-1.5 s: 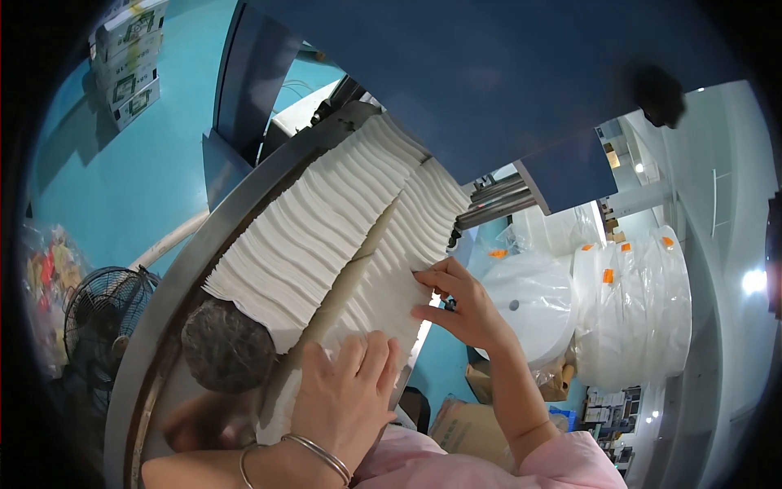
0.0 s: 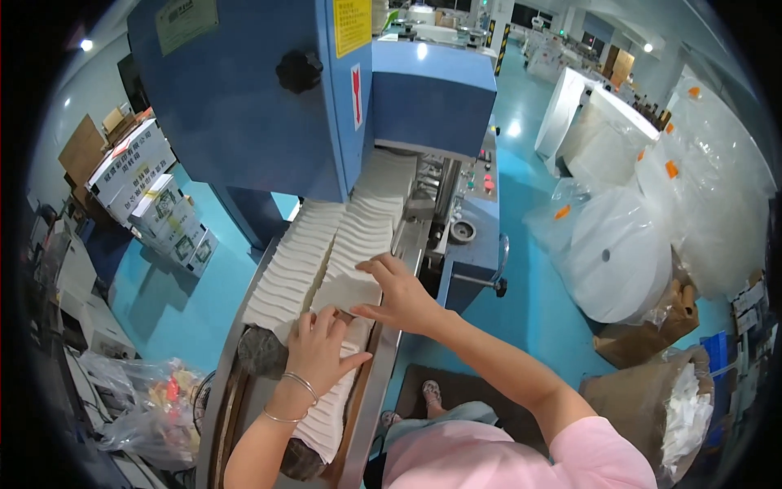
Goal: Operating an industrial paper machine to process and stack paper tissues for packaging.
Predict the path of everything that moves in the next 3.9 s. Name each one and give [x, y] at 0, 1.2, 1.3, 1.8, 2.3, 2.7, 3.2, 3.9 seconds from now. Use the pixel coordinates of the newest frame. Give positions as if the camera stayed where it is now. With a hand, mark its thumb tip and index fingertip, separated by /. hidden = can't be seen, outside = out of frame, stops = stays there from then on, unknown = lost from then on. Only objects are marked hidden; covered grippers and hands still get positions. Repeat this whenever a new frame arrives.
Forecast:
small stack of white folded tissues: [347, 291] [344, 305] [341, 300] [672, 296] [708, 404] hidden hidden hidden
left hand: [367, 358]/[348, 325] [362, 373]/[347, 340] [363, 376]/[345, 343] [358, 355]/[349, 311] [360, 350]/[345, 310] [363, 367]/[337, 320] [380, 374]/[343, 326] unknown
right hand: [366, 308]/[368, 269] [367, 325]/[365, 296] [371, 323]/[373, 294] [669, 317]/[679, 312] [679, 411]/[682, 410] [475, 363]/[473, 356] [402, 254]/[410, 227] [383, 239]/[397, 208]

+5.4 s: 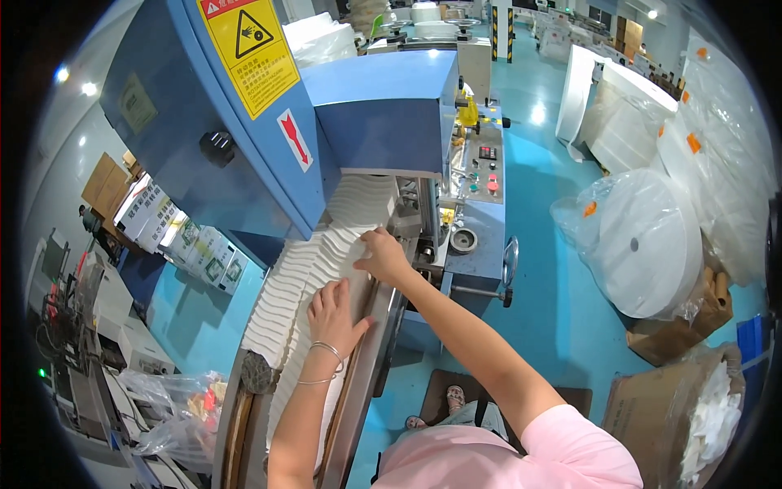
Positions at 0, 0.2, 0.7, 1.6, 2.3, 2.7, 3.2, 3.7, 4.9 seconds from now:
small stack of white folded tissues: [359, 257] [355, 255] [350, 258] [373, 242] [730, 395] hidden hidden hidden hidden
dark round weight: hidden [270, 468] [270, 468] [270, 468] hidden hidden hidden [280, 469] [289, 449]
left hand: [371, 321]/[348, 280] [372, 311]/[352, 273] [370, 313]/[353, 280] [361, 316]/[352, 288] [360, 306]/[353, 271] [353, 312]/[345, 270] [324, 384]/[305, 346] [275, 474]/[254, 462] [300, 466]/[281, 453]
right hand: [360, 268]/[368, 239] [362, 270]/[370, 239] [361, 278]/[369, 243] [392, 262]/[410, 244] [718, 410]/[726, 421] unknown

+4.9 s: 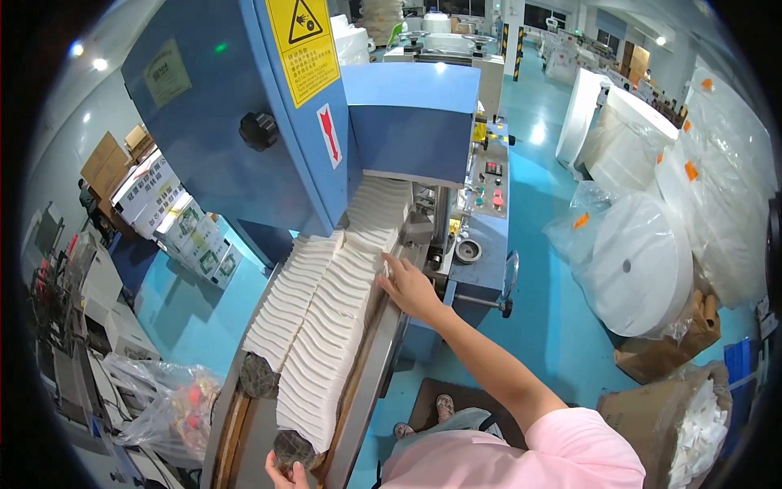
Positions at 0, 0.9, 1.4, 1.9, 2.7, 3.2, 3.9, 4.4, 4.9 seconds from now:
left hand: [301, 466]/[279, 452] [282, 452]/[286, 452] [265, 443]/[269, 446] [319, 424]/[318, 422] [393, 362]/[388, 344] [397, 301]/[378, 267] [389, 280]/[376, 251] [386, 283]/[374, 257] [385, 287]/[374, 263]
right hand: [385, 280]/[389, 257] [370, 383]/[369, 376] [371, 381]/[366, 375] [389, 313]/[389, 308] [386, 246]/[387, 244] [385, 237]/[388, 238] [384, 240]/[386, 239] [385, 240]/[387, 239] [380, 249]/[386, 249]

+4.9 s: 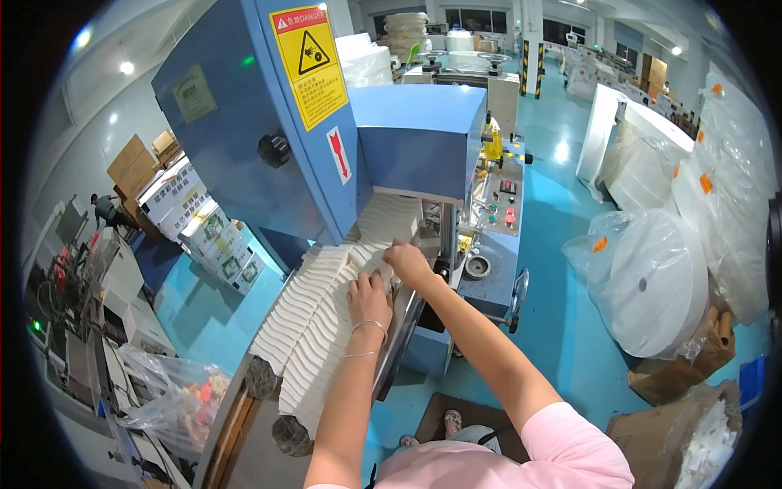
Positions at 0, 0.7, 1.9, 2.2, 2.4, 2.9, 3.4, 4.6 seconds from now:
small bunch of white folded tissues: [381, 265] [373, 271] [438, 352] [505, 349] [582, 328] [642, 256] [632, 170] [582, 105]
left hand: [390, 297]/[380, 274] [385, 299]/[378, 280] [432, 378]/[428, 346] [498, 376]/[491, 344] [576, 356]/[558, 321] [636, 273]/[612, 237] [618, 173]/[608, 159] [582, 109]/[581, 109]
right hand: [387, 262]/[393, 262] [385, 276]/[386, 271] [475, 358]/[483, 322] [541, 353]/[544, 329] [612, 332]/[618, 318] [659, 267]/[663, 259] [648, 172]/[652, 179] [587, 104]/[586, 99]

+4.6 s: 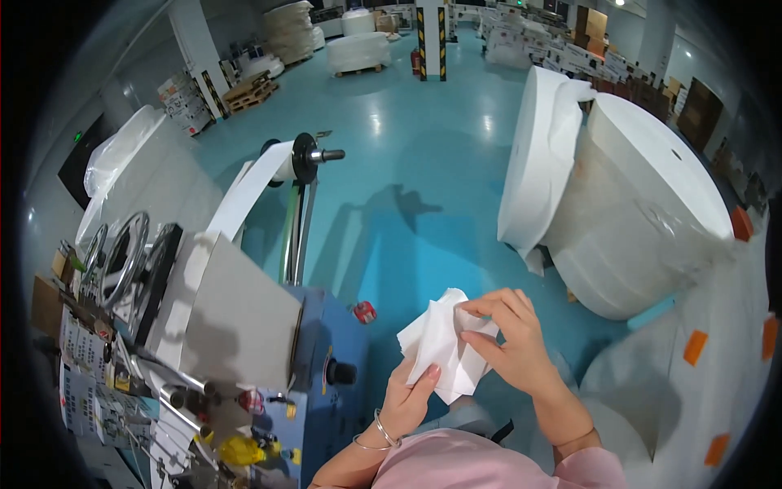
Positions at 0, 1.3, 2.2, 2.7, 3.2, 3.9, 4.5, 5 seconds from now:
small bunch of white folded tissues: [446, 345] [330, 201] [333, 173] [328, 170] [323, 164] [328, 166] stops
paper roll spindle with dark handle: [321, 155] [321, 155] [333, 165] stops
left hand: [440, 369]/[442, 348] [331, 203]/[328, 208] [334, 169]/[328, 185] [330, 167]/[322, 181] [325, 163]/[317, 174] [329, 159]/[323, 178] [331, 167]/[325, 186] [330, 166]/[325, 183]
right hand: [476, 334]/[471, 314] [341, 157]/[340, 147] [338, 165]/[340, 171] [338, 170]/[341, 169] [335, 166]/[339, 169] stops

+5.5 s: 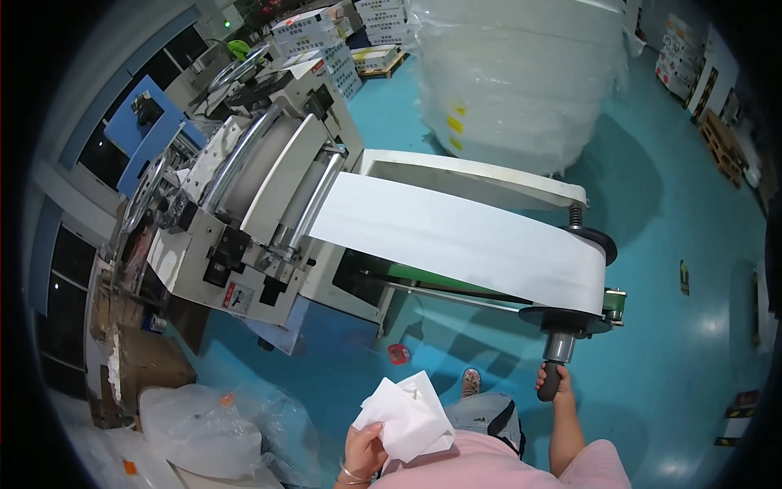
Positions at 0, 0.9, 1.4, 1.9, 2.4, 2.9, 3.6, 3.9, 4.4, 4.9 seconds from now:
small bunch of white folded tissues: [407, 417] [418, 409] [413, 413] [365, 412] [382, 406] [395, 407] [415, 406] [418, 403] [376, 416] [225, 441]
left hand: [382, 425]/[388, 400] [392, 418]/[400, 393] [386, 422]/[394, 396] [337, 418]/[350, 396] [352, 411]/[368, 389] [367, 416]/[379, 390] [388, 414]/[395, 390] [393, 410]/[401, 386] [351, 422]/[360, 399] [221, 451]/[227, 440]
right hand: [564, 368]/[549, 367] [551, 370]/[546, 371] [549, 373]/[554, 373] [552, 373]/[539, 370] [549, 375]/[539, 373] [542, 370]/[537, 373] [546, 374]/[549, 374] [557, 373]/[550, 375] [555, 371]/[555, 374] [463, 392]/[482, 386]

